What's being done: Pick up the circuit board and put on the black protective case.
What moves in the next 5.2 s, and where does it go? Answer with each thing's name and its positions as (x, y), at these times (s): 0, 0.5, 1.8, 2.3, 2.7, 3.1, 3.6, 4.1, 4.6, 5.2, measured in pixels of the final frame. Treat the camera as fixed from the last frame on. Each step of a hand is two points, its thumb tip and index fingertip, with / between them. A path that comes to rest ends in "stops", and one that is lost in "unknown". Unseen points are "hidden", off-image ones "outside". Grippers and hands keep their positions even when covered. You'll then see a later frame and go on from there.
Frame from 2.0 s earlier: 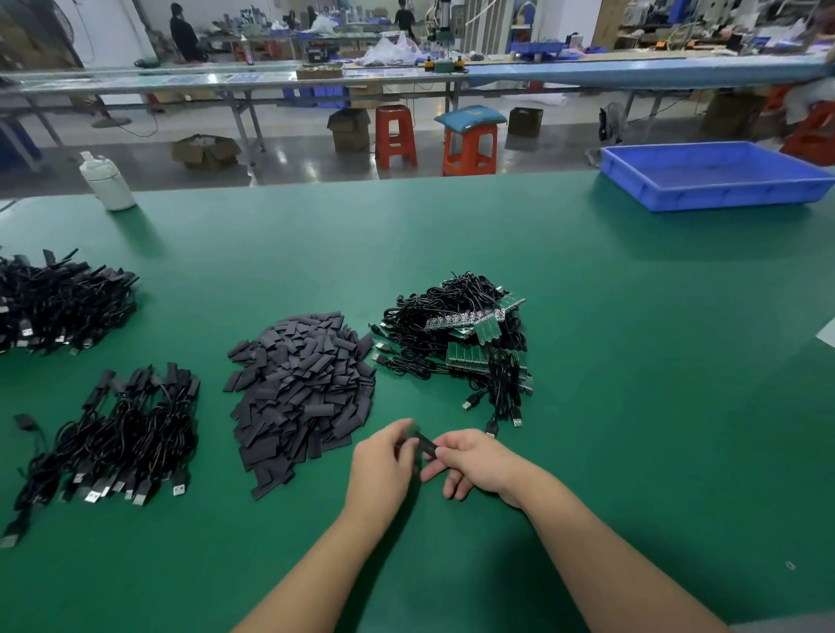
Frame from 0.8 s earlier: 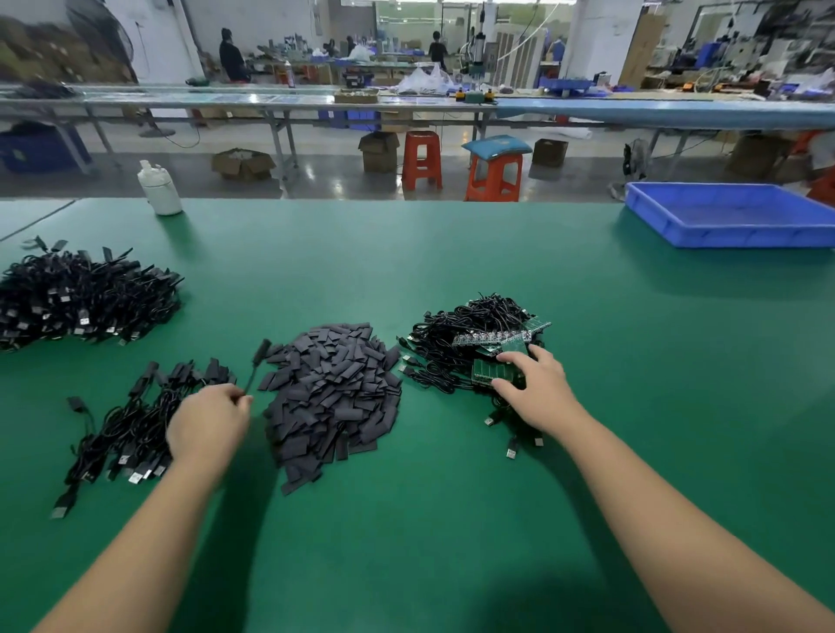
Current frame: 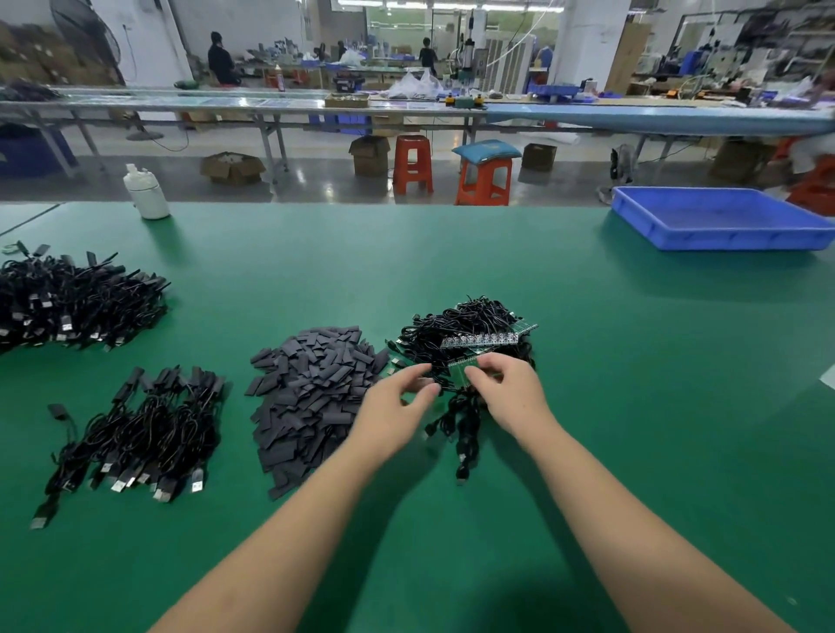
USB cable with green circuit board: (450, 415) (455, 423) (445, 434) (480, 492) (482, 503) (486, 506) (488, 507) (460, 453) (449, 466) (444, 456)
left hand: (438, 388)/(435, 368) (454, 376)/(448, 393) (435, 390)/(433, 404) (416, 433)/(402, 456) (363, 414)/(360, 399) (334, 417)/(333, 407) (358, 421)/(357, 406) (408, 453)/(415, 436) (412, 466)/(417, 449) (418, 461)/(425, 448)
right hand: (466, 366)/(468, 365) (459, 369)/(484, 390) (445, 404)/(432, 412) (428, 445)/(425, 460) (434, 457)/(428, 462) (441, 461)/(434, 460) (441, 465)/(434, 459) (472, 450)/(457, 449) (454, 462)/(443, 460) (449, 460)/(445, 457)

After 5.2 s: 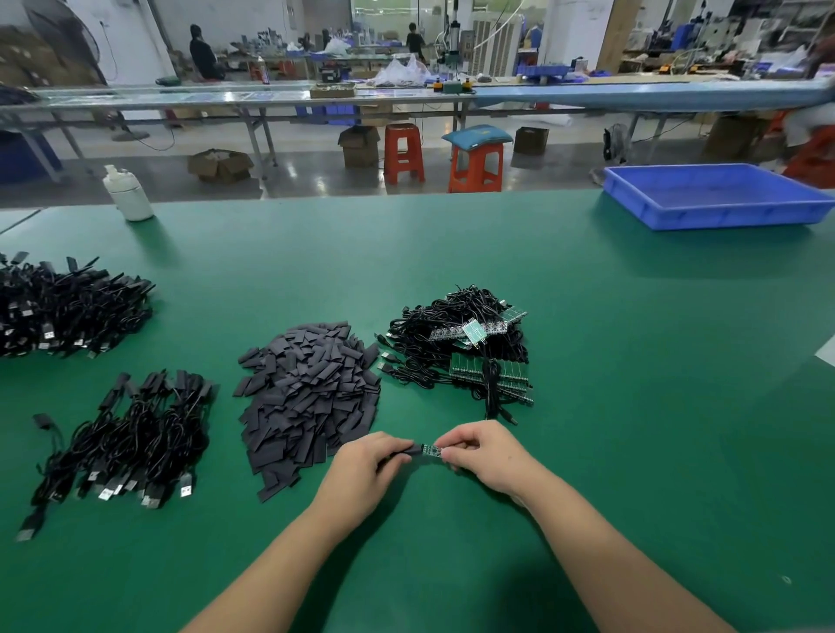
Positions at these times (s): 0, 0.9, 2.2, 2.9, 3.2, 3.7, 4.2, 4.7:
USB cable with green circuit board: (434, 450) (433, 457) (432, 455) (434, 458) (436, 456) (439, 459) (449, 475) (436, 452)
black protective case: (412, 450) (414, 456) (423, 455) (429, 456) (432, 456) (434, 456) (427, 445) (438, 389)
left hand: (408, 456)/(414, 443) (404, 454)/(419, 439) (420, 452)/(429, 440) (424, 465)/(429, 449) (422, 464)/(433, 444) (416, 467)/(431, 442) (412, 463)/(432, 413) (430, 454)/(431, 446)
right hand: (440, 454)/(435, 451) (438, 458)/(432, 456) (437, 456)/(430, 452) (438, 455)/(428, 466) (439, 458)/(428, 467) (449, 451)/(427, 444) (440, 457)/(421, 443) (433, 412)/(423, 404)

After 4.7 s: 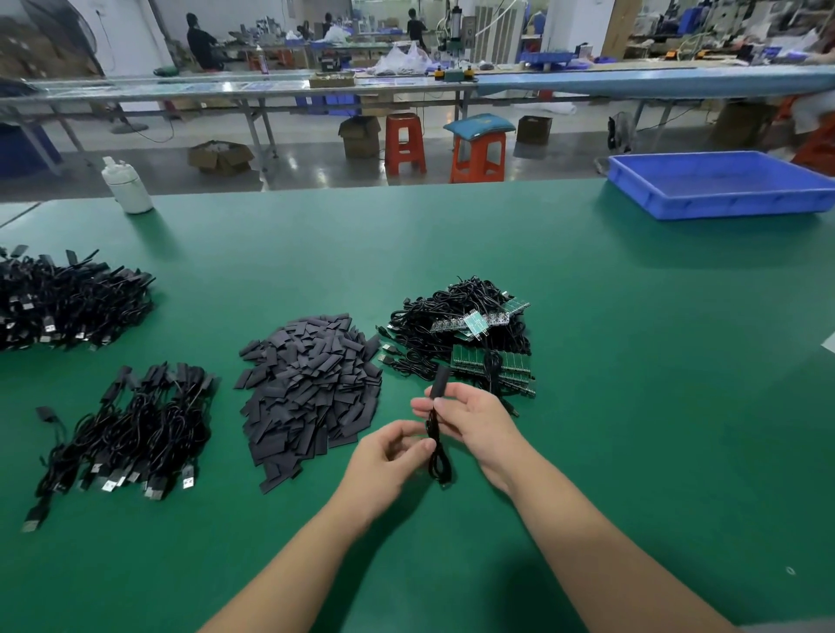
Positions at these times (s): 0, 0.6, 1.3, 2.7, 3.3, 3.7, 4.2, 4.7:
USB cable with green circuit board: (437, 444) (285, 441) hidden hidden hidden hidden hidden hidden
USB cable with green circuit board: (493, 376) (493, 376) (479, 385) (452, 408) (451, 407) (407, 388) (467, 436) (479, 468)
USB cable with green circuit board: (496, 376) (496, 376) (485, 384) (458, 408) (456, 404) (487, 391) (479, 395) (472, 399)
left hand: (431, 446)/(433, 438) (299, 402)/(291, 401) (215, 383)/(217, 376) (460, 374)/(460, 364) (449, 361)/(443, 382) (417, 350)/(405, 375) (444, 389)/(449, 397) (418, 414)/(414, 437)
right hand: (434, 403)/(424, 395) (489, 396)/(479, 384) (471, 417)/(464, 417) (455, 352)/(452, 349) (452, 352)/(454, 357) (498, 333)/(491, 344) (460, 362)/(445, 336) (424, 427)/(423, 441)

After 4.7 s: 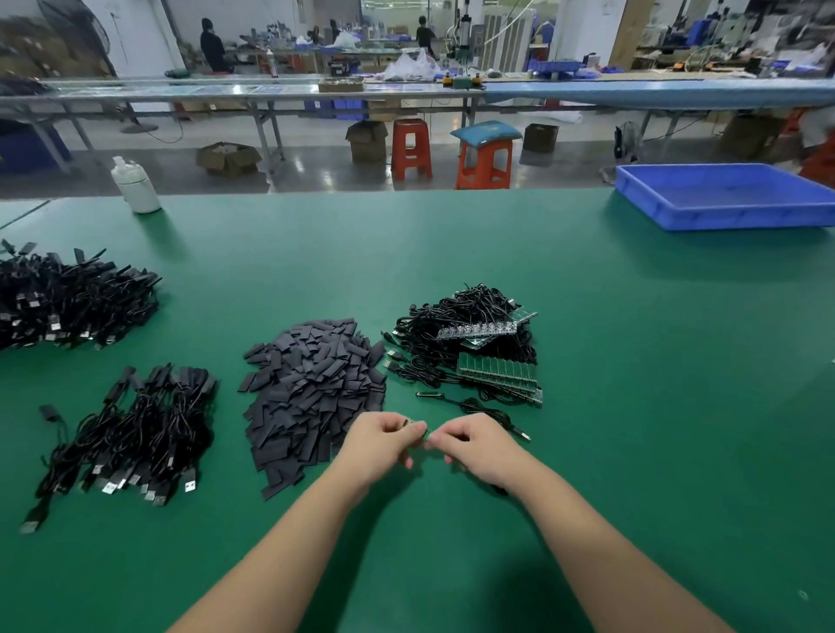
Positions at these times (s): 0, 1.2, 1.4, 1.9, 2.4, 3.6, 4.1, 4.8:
USB cable with green circuit board: (485, 480) (495, 496) (495, 497) (496, 499) (497, 501) stops
black protective case: hidden (397, 422) (408, 443) (407, 452) (410, 453) (425, 468) (430, 469) (436, 463)
left hand: (423, 423)/(419, 446) (391, 425)/(393, 427) (405, 447)/(409, 430) (403, 453)/(412, 445) (405, 459)/(416, 445) (429, 472)/(433, 462) (434, 473)/(439, 463) (435, 463)/(444, 440)
right hand: (429, 436)/(428, 451) (446, 450)/(437, 448) (447, 454)/(437, 449) (442, 465)/(433, 452) (443, 464)/(434, 452) (438, 469)/(438, 461) stops

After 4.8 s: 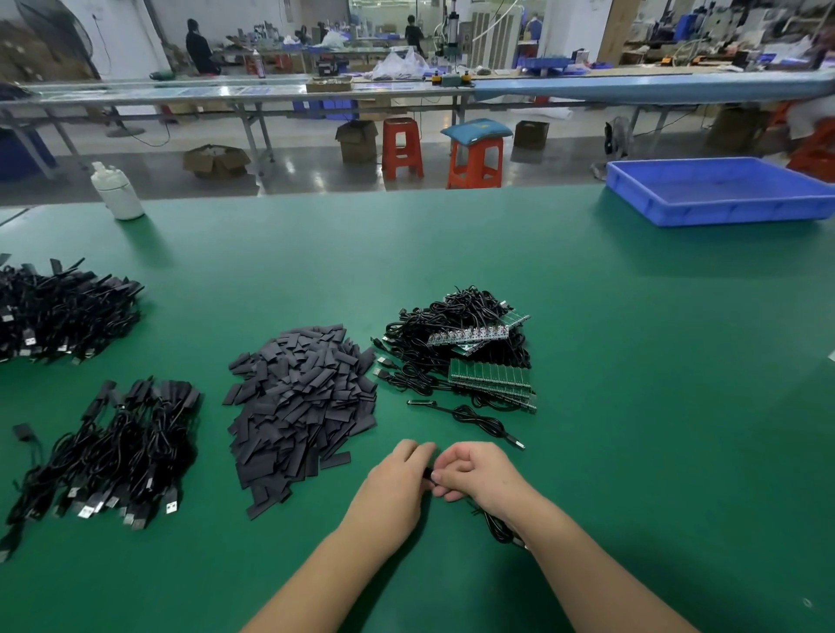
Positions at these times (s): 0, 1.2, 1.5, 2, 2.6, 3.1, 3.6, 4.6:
USB cable with green circuit board: (493, 519) (236, 464) (164, 458) (164, 443) hidden hidden hidden hidden
USB cable with green circuit board: (471, 418) (461, 418) (486, 453) (500, 456) (494, 456) (490, 457) (492, 473) (488, 470)
black protective case: (335, 459) (335, 459) (335, 459) (335, 459) (335, 459) (335, 459) (342, 455) (382, 459)
left hand: (428, 475)/(436, 451) (248, 420)/(251, 413) (161, 428)/(151, 427) (246, 417)/(241, 409) (185, 459)/(199, 413) (207, 438)/(210, 423) (347, 453)/(350, 443) (385, 461)/(390, 455)
right hand: (434, 477)/(434, 471) (455, 449)/(459, 411) (459, 465)/(456, 433) (442, 457)/(437, 458) (443, 454)/(434, 447) (453, 452)/(445, 452) (443, 464)/(432, 472) (443, 470)/(431, 472)

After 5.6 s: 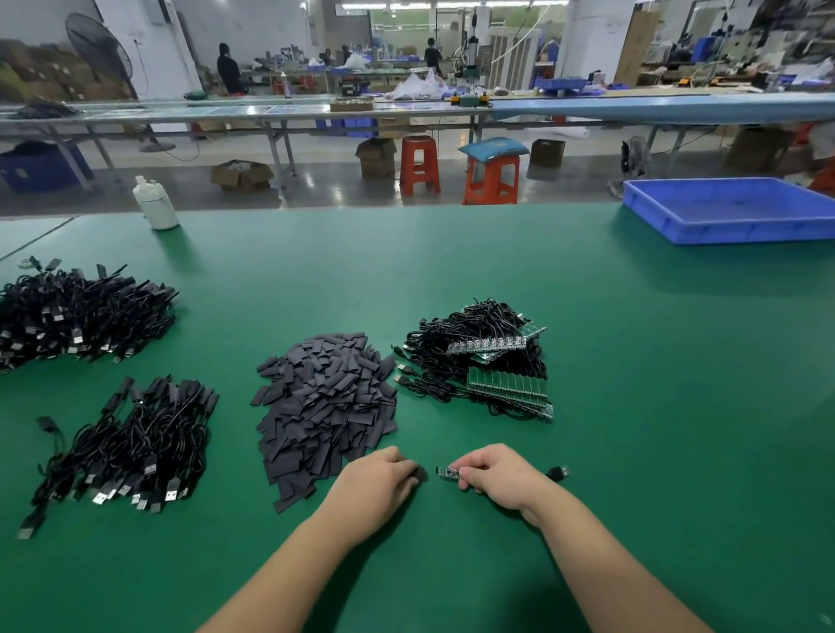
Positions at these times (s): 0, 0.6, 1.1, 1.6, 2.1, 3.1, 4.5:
USB cable with green circuit board: (506, 476) (505, 477) (506, 479) (506, 477) (507, 482) (452, 467) (470, 443)
black protective case: (419, 474) (429, 473) (433, 479) (435, 472) (446, 478) (444, 464) (461, 367)
left hand: (417, 471)/(421, 460) (427, 470)/(432, 459) (427, 475)/(436, 470) (425, 471)/(437, 463) (450, 478)/(454, 465) (444, 463)/(447, 453) (437, 440)/(454, 438)
right hand: (461, 468)/(448, 471) (462, 469)/(450, 476) (461, 473)/(448, 477) (463, 469)/(449, 472) (462, 480)/(448, 477) (456, 460)/(451, 479) (462, 390)/(450, 393)

